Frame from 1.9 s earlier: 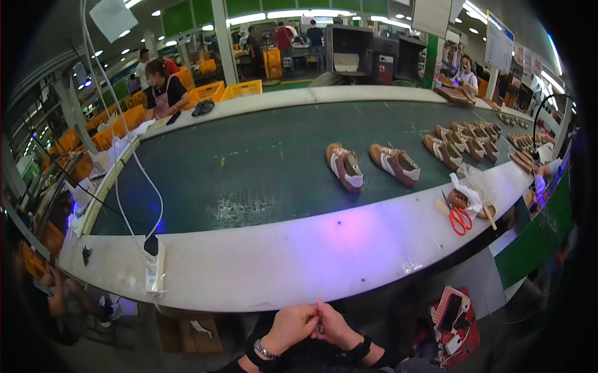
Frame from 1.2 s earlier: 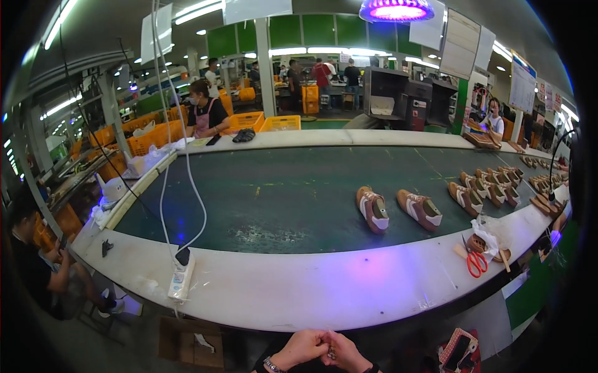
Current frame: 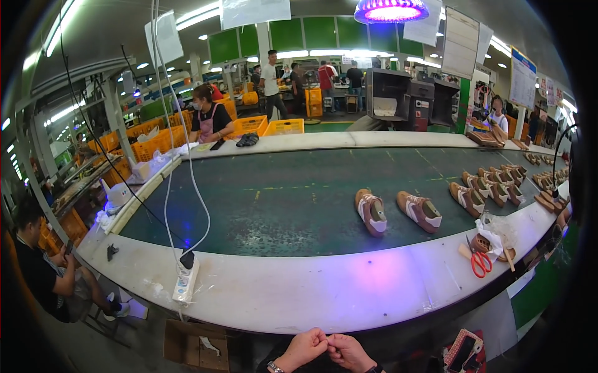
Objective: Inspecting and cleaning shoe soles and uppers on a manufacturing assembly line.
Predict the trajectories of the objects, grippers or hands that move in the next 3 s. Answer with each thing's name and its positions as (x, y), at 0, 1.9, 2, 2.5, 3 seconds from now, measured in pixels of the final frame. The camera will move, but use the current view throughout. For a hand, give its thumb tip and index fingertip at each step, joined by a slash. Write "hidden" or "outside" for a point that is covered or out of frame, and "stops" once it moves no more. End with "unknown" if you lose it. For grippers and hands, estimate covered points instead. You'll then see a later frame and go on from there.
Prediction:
left hand: (327, 341)/(323, 342) (336, 335)/(337, 338) (336, 335)/(337, 337) (357, 327)/(358, 330) outside
right hand: (331, 338)/(330, 344) (345, 335)/(342, 338) (345, 334)/(343, 338) (360, 326)/(357, 331) (364, 325)/(359, 329)

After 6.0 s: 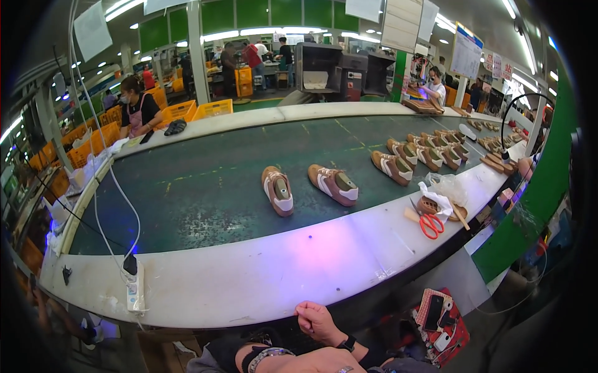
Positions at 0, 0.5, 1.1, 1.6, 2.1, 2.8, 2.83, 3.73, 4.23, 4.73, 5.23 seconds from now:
small pale scrap: hidden hidden hidden hidden (351, 367) (303, 317) (303, 318) (302, 326) hidden hidden hidden

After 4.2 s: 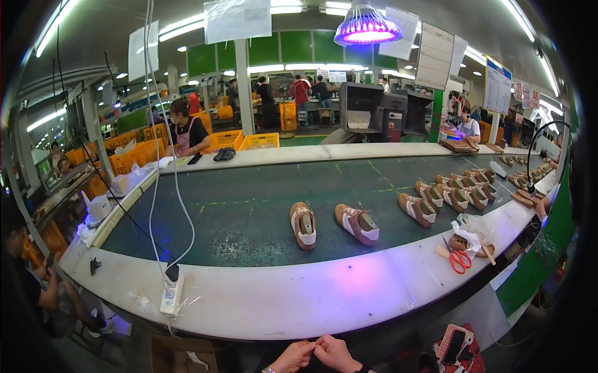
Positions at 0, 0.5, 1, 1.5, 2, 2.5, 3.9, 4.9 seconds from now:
left hand: (313, 343)/(313, 350) (317, 345)/(321, 350) (315, 344)/(316, 352) (313, 344)/(312, 352) (316, 344)/(319, 347) (318, 345)/(319, 349) (324, 344)/(324, 348) (332, 347)/(331, 351)
right hand: (317, 345)/(318, 344) (321, 345)/(321, 345) (322, 345)/(320, 346) (321, 347)/(318, 348) (324, 348)/(319, 348) (325, 349)/(323, 349) (328, 347)/(325, 346) (334, 349)/(334, 349)

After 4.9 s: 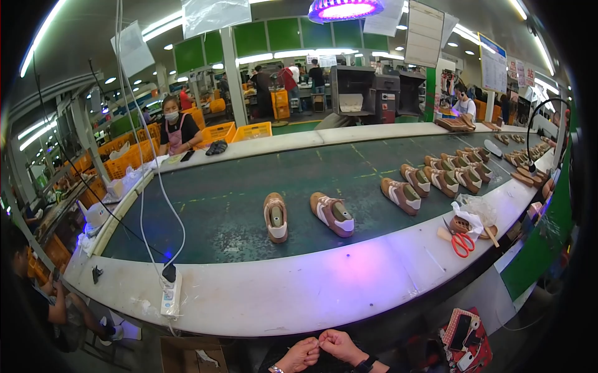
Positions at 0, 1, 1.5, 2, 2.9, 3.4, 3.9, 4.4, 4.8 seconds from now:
left hand: (317, 340)/(316, 344) (322, 338)/(322, 342) (323, 340)/(325, 344) (328, 341)/(328, 344) (332, 342)/(330, 345) (336, 343)/(334, 346) (338, 342)/(336, 345) stops
right hand: (319, 342)/(319, 343) (325, 341)/(325, 340) (325, 342)/(327, 342) (330, 341)/(329, 342) (332, 342)/(334, 341) (336, 343)/(336, 342) (339, 343)/(337, 343) (341, 339)/(340, 343) (343, 341)/(342, 347)

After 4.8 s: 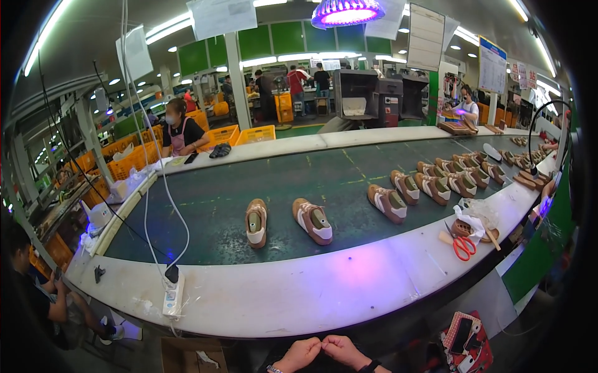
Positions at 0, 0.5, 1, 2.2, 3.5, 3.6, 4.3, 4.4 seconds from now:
small pale scrap: hidden (321, 340) (321, 342) (332, 341) (335, 343) (335, 343) (328, 343) (328, 343)
left hand: (319, 345)/(318, 347) (319, 341)/(318, 344) (319, 341)/(320, 347) (328, 343)/(327, 345) (335, 350)/(333, 349) (335, 350)/(334, 348) (330, 346)/(328, 349) (330, 348)/(327, 351)
right hand: (323, 344)/(322, 349) (323, 342)/(324, 347) (323, 343)/(323, 343) (334, 342)/(333, 344) (336, 345)/(334, 349) (337, 346)/(335, 349) (330, 353)/(330, 354) (331, 349)/(329, 349)

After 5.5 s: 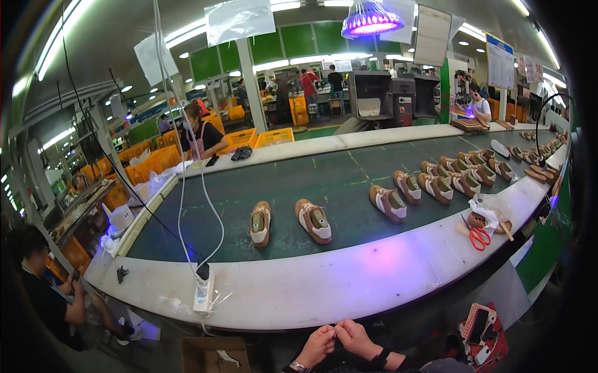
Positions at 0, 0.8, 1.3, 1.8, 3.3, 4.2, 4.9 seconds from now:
clear plastic bag: (492, 205) (492, 205) (492, 205) (492, 205) (494, 208) (527, 192) (509, 297)
left hand: (332, 331)/(333, 334) (324, 327)/(324, 334) (272, 343)/(275, 349) (213, 349)/(220, 353) (453, 204)/(444, 191) (523, 183)/(524, 187) (511, 297)/(513, 297)
right hand: (336, 329)/(338, 330) (331, 326)/(331, 331) (333, 334)/(334, 336) outside (499, 208)/(501, 208) (523, 207)/(525, 207) (497, 320)/(496, 320)

